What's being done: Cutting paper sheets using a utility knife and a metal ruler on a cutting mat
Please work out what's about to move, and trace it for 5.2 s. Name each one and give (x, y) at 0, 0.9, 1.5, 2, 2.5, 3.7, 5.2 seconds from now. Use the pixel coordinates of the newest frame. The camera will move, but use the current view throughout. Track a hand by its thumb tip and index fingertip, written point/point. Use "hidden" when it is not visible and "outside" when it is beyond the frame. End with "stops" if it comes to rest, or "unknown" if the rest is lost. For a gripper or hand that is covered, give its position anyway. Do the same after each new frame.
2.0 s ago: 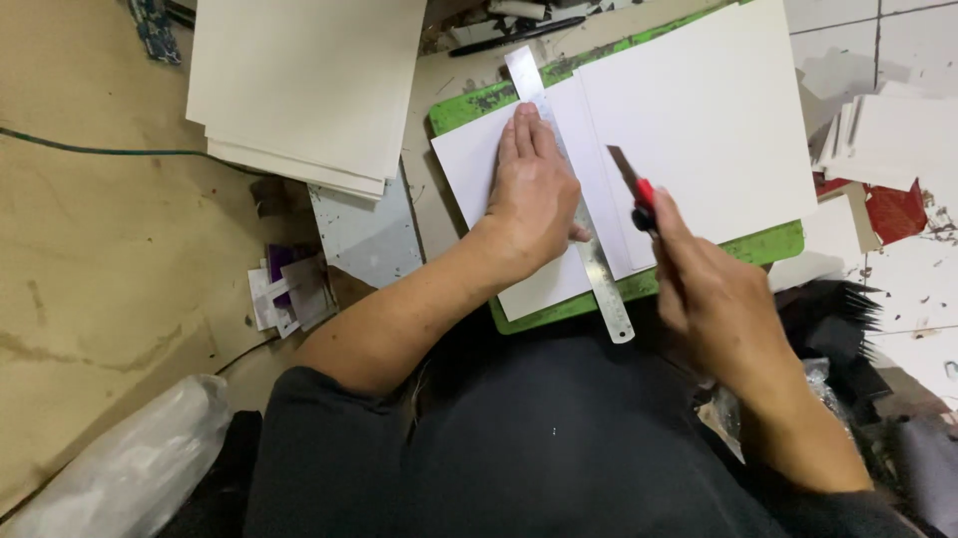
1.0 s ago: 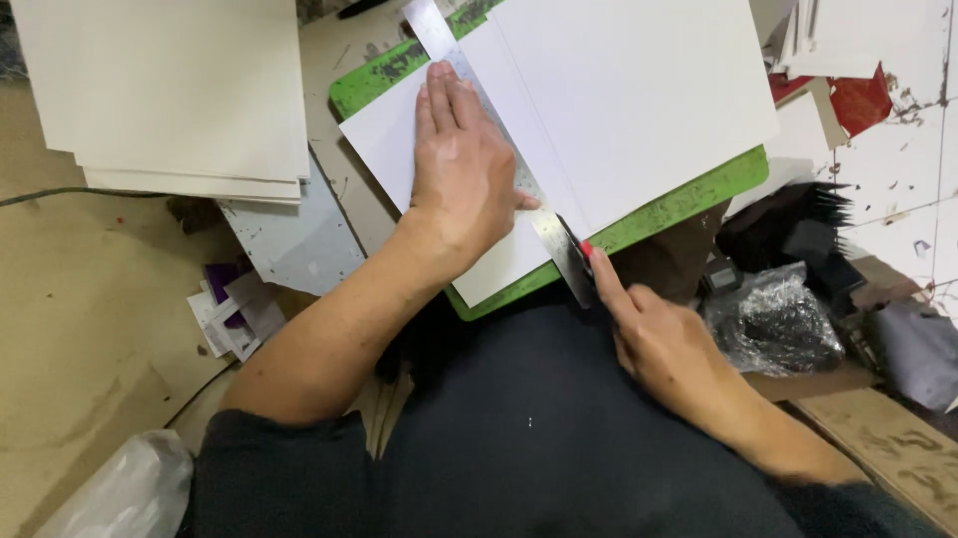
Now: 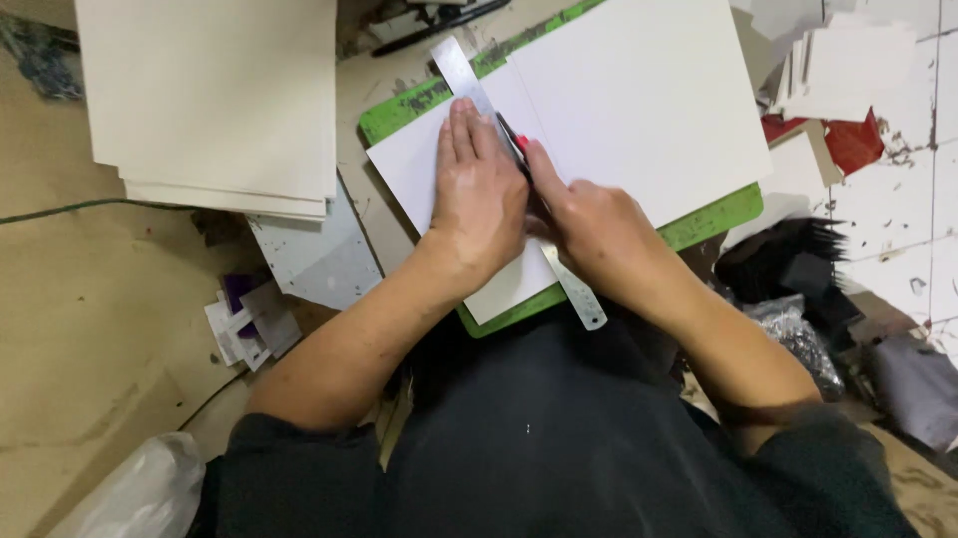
red utility knife: (524, 148) (501, 102) (605, 309) (514, 111) (592, 284) (661, 167) (719, 188)
metal ruler: (522, 185) (523, 195) (524, 186) (527, 200) (524, 193) (662, 166) (688, 147)
stack of white paper sheets: (641, 105) (641, 105) (641, 105) (641, 105) (641, 105) (641, 105) (641, 164)
narrow white paper sheet: (452, 209) (452, 209) (452, 209) (452, 209) (452, 209) (462, 220) (478, 234)
left hand: (527, 223)/(483, 125) (527, 219)/(481, 122) (541, 228)/(483, 116) (534, 225)/(482, 124) (538, 237)/(483, 129) (360, 188)/(335, 177) (530, 221)/(385, 117)
right hand: (532, 225)/(533, 143) (532, 166)/(508, 94) (641, 378)/(617, 310) (544, 178)/(519, 107) (627, 351)/(600, 280) (644, 198)/(688, 155) (654, 215)/(632, 184)

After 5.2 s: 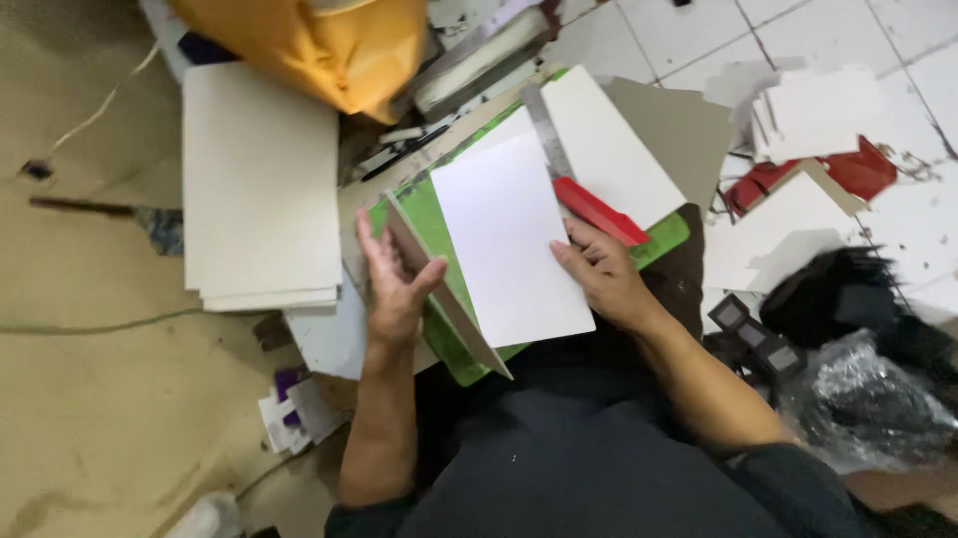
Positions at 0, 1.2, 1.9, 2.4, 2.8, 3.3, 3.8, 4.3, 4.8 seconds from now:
red utility knife: (596, 211) (590, 198) (619, 263) (618, 269) (659, 280) (669, 251) (630, 231) (588, 200) (600, 190)
metal ruler: (563, 182) (563, 182) (567, 193) (581, 195) (615, 190) (604, 188) stops
stack of white paper sheets: (548, 209) (557, 181) (553, 194) (554, 198) (487, 232) (474, 230) (492, 226) (451, 289) (426, 262)
narrow white paper sheet: (443, 287) (469, 271) (528, 228) (532, 223) hidden hidden hidden hidden hidden
left hand: (454, 259)/(355, 213) (450, 252)/(365, 231) (473, 187)/(449, 170) (493, 198)/(449, 176) (418, 248)/(405, 242) (408, 255)/(395, 255) (440, 248)/(420, 243) (394, 309)/(385, 301) (373, 318)/(371, 347)
right hand: (552, 240)/(534, 222) (607, 212)/(632, 168) (586, 293)/(626, 249) (596, 293)/(626, 249) (630, 287)/(657, 261) (630, 259)/(636, 241) (614, 244)/(639, 223) (584, 223)/(599, 183) (530, 256)/(532, 229)

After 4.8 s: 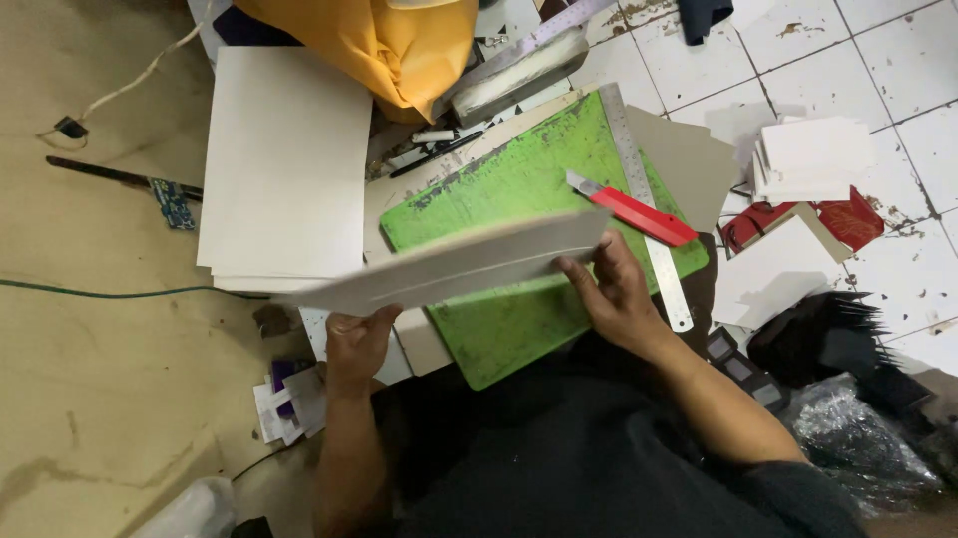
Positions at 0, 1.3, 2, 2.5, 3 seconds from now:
stack of white paper sheets: (454, 263) (469, 267) (490, 268) (491, 271) (505, 256)
left hand: (392, 314)/(386, 343) (386, 290)/(364, 262) (396, 282)/(410, 270) (404, 256)/(417, 250) (438, 214)/(445, 219)
right hand: (564, 266)/(570, 240) (553, 263)/(557, 212) (564, 262)/(556, 223) (536, 362)/(535, 381) (523, 346)/(522, 364)

